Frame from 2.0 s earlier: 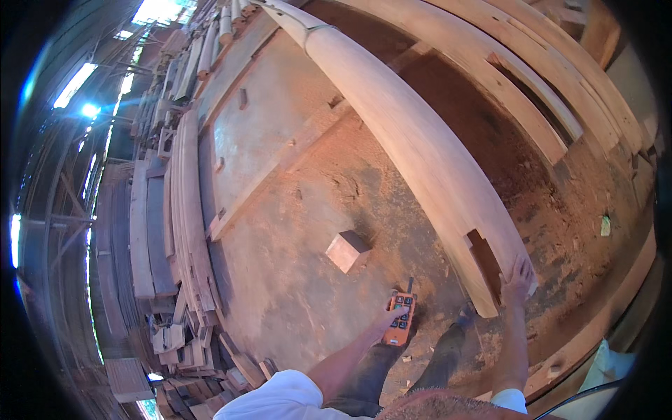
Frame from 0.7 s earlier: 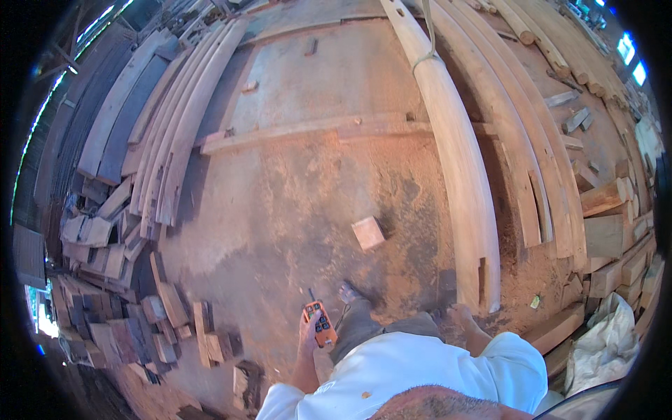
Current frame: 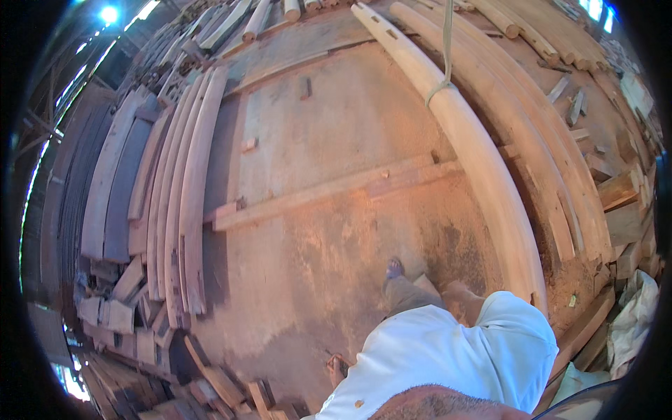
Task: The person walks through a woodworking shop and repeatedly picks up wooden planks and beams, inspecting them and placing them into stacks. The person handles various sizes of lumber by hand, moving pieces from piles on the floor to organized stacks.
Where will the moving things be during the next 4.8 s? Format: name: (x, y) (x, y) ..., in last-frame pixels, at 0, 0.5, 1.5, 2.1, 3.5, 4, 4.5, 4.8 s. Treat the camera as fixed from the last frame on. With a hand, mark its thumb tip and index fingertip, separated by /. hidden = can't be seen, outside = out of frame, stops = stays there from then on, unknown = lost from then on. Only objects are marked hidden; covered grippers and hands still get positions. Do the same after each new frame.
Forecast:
orange crane remote control: (338, 366) (293, 264) (273, 126) (276, 89) (232, 60) (237, 49) (223, 50) (215, 53)
left hand: (335, 351)/(335, 349) (289, 255)/(291, 255) (272, 119)/(274, 123) (274, 84)/(278, 90) (229, 59)/(231, 63) (234, 50)/(237, 52) (219, 49)/(222, 54) (211, 53)/(213, 57)
right hand: (441, 301)/(444, 296) (355, 177)/(359, 176) (360, 76)/(364, 80) (353, 71)/(355, 72) (282, 40)/(286, 42) (267, 27)/(270, 28) (241, 35)/(243, 35) (233, 38)/(235, 38)

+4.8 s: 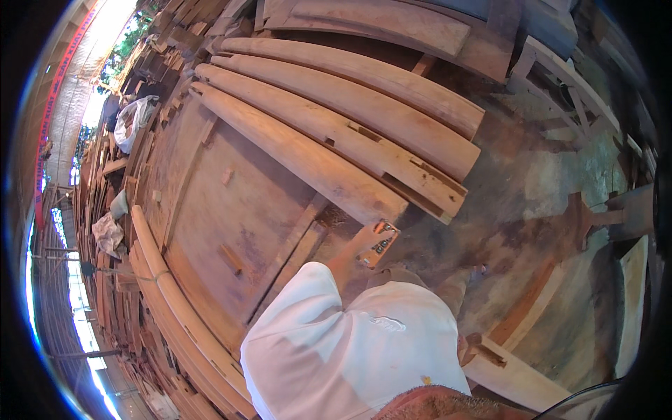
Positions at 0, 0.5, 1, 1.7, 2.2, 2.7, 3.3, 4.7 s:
orange crane remote control: (378, 244) (545, 180) (561, 55) hidden hidden (569, 19) (570, 32) hidden
left hand: (392, 234)/(387, 228) (453, 241)/(446, 248) (485, 148)/(477, 152) (536, 84)/(521, 89) (513, 169)/(510, 180) (544, 136)/(535, 143) (560, 122)/(551, 133) unknown
right hand: (457, 329)/(457, 330) (557, 253)/(554, 254) (551, 165)/(550, 167) (544, 97)/(531, 89) (568, 95)/(569, 91) (565, 78)/(563, 70) (558, 71)/(556, 57) (458, 220)/(452, 215)

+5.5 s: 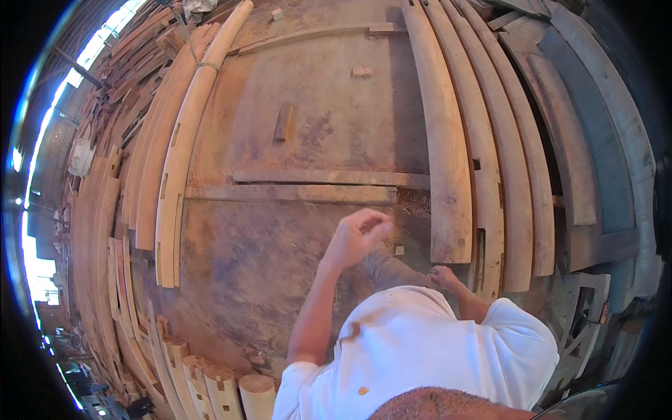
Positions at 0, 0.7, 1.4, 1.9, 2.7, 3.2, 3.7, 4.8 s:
left hand: (386, 227)/(385, 223) (311, 189)/(310, 195) (305, 50)/(305, 53) (301, 34)/(301, 38) outside outside outside outside
right hand: (426, 278)/(431, 276) (402, 102)/(406, 104) (376, 82)/(381, 86) (346, 4)/(350, 7) (362, 5)/(365, 8) outside outside outside

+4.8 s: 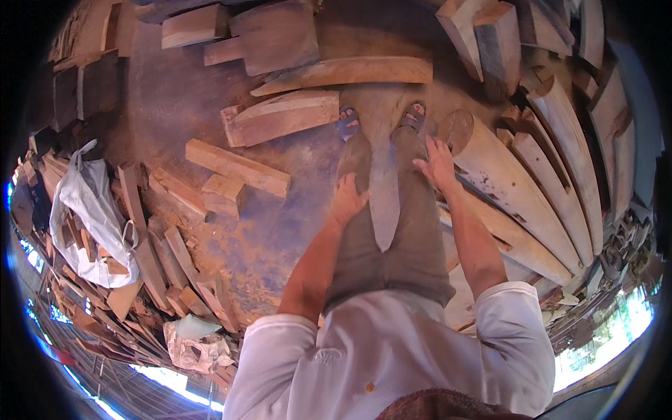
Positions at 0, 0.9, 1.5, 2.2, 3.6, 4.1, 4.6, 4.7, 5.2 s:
curved tapered wooden offcut: (349, 71) (350, 78) (376, 132) (435, 140) (535, 130) (552, 110) (560, 87) (562, 87) (560, 75)
left hand: (366, 193)/(354, 175) (375, 183)/(363, 177) (340, 114)/(345, 124) (435, 124)/(433, 129) (557, 139)/(546, 123) (576, 120)/(564, 93) (581, 100)/(573, 79) (580, 98)/(573, 79) (576, 91)/(570, 72)
right hand: (418, 163)/(428, 136) (408, 87)/(393, 62) (398, 165)/(403, 135) (487, 234)/(502, 191) (565, 184)/(550, 185) (595, 135)/(576, 138) (583, 137)/(574, 137) (578, 136)/(570, 140) (564, 128)/(570, 144)

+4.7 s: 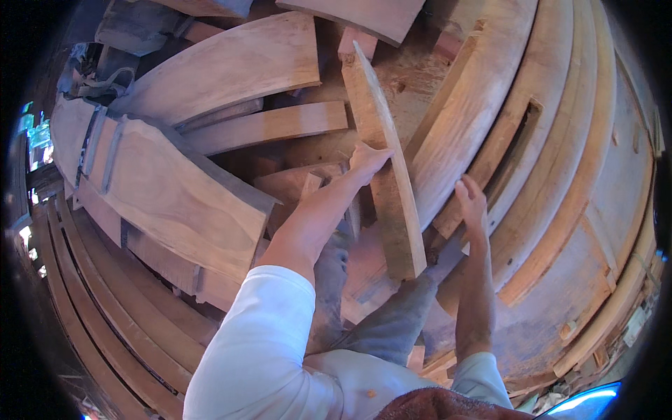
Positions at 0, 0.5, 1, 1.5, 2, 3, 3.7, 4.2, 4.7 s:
curved tapered wooden offcut: (386, 166) (368, 153) (366, 150) (356, 148) (344, 132) (337, 99) (333, 102) (332, 107) (347, 119)
left hand: (391, 154)/(365, 150) (382, 148)/(355, 143) (360, 129)/(348, 131) (355, 133)/(345, 132) (342, 132)/(331, 127) (368, 111)/(351, 108) (330, 104)/(343, 78) (332, 117)/(356, 90) (356, 130)/(373, 100)
right hand: (454, 184)/(461, 175) (444, 129)/(463, 113) (444, 128)/(458, 116) (444, 131)/(457, 119) (447, 130)/(459, 119) (449, 138)/(461, 124) stops

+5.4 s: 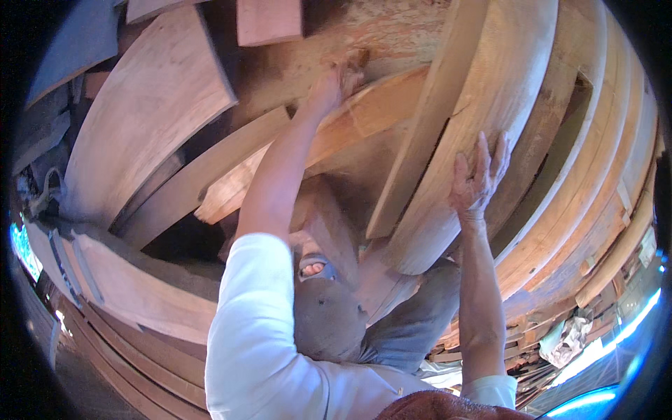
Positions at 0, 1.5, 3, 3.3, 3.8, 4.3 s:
curved tapered wooden offcut: (317, 136) (292, 128) (344, 102) (335, 119) (349, 107) (354, 110)
small dark wood scrap: (357, 60) (262, 92) stops
left hand: (358, 81)/(344, 59) (317, 142)/(325, 97) (359, 119)/(345, 73) (353, 132)/(334, 84) (366, 114)/(354, 74) (282, 118)/(262, 110)
right hand: (458, 155)/(479, 133) (462, 154)/(481, 134) (460, 153)/(480, 133) (461, 153)/(481, 132) (467, 148)/(485, 129) (470, 145)/(487, 125)

